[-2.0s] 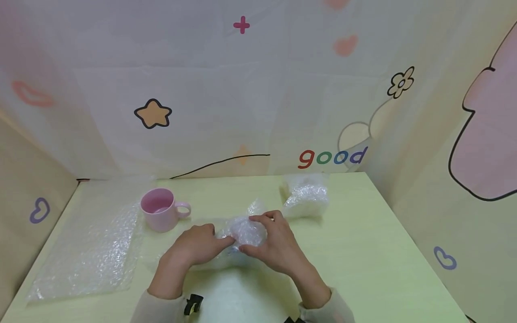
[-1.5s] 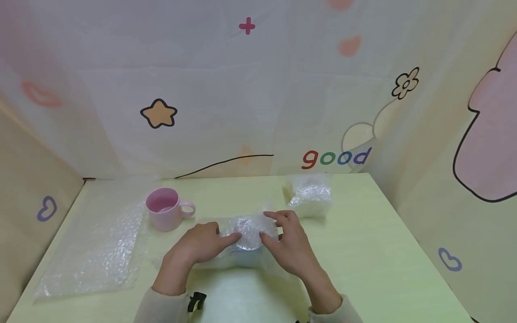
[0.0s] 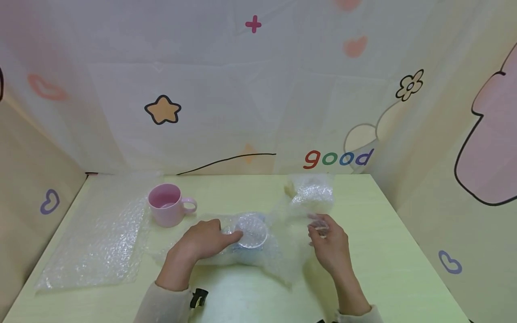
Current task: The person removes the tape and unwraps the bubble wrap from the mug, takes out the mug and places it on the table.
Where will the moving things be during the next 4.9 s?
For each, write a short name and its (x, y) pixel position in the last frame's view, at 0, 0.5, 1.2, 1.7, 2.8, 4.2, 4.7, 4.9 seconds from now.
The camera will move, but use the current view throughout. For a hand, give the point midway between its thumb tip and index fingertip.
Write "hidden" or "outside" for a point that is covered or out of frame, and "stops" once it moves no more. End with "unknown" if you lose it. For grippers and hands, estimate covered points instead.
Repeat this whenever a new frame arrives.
right hand: (308, 217) (315, 219) (321, 216) (286, 233) (299, 233) stops

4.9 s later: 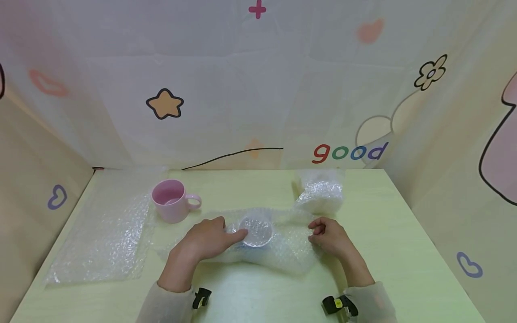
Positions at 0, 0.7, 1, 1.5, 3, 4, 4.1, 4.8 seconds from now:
clear bubble wrap sheet: (260, 243) (259, 242) (259, 242) (257, 239) (257, 241) (255, 257) (255, 258) (256, 262)
right hand: (309, 229) (310, 229) (307, 225) (279, 225) (273, 249) (268, 298) (268, 301) (266, 317)

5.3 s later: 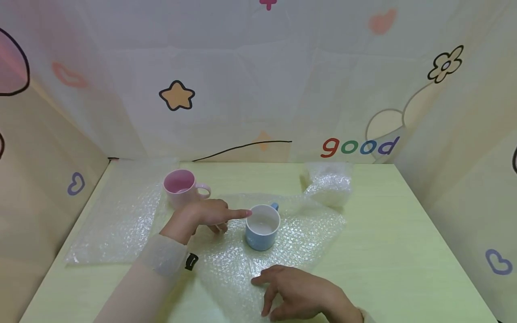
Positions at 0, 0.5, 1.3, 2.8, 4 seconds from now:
right hand: (270, 307) (267, 308) (266, 307) (257, 306) (254, 305)

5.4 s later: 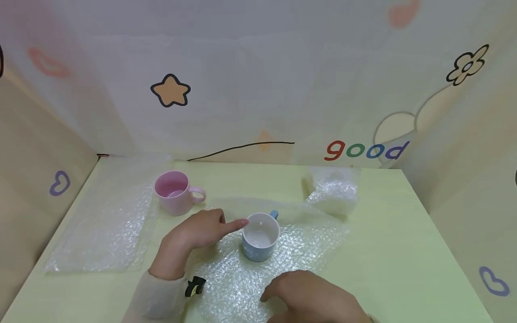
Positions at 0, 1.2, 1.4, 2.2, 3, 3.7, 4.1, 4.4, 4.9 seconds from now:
clear bubble wrap sheet: (260, 260) (260, 258) (260, 258) (259, 256) (260, 256) (260, 255) (260, 253) stops
right hand: (267, 303) (287, 215) (289, 210) (291, 196) (305, 195) (293, 196) (287, 197) stops

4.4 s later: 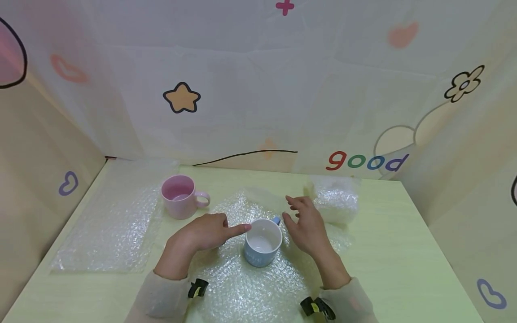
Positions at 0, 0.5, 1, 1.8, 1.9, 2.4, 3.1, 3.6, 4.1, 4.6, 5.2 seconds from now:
right hand: (286, 202) (286, 204) (282, 208) (279, 221) (279, 221) (288, 225) (295, 229) (304, 236) (302, 233) (277, 218) (268, 218)

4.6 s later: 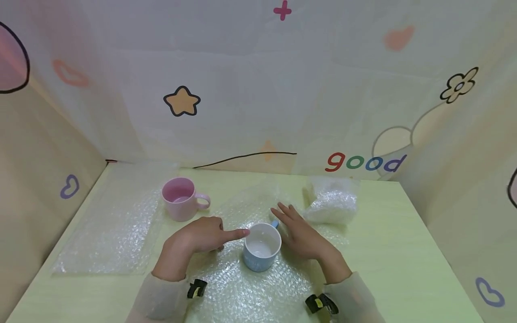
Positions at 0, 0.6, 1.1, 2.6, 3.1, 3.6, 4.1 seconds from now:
right hand: (277, 218) (268, 219) stops

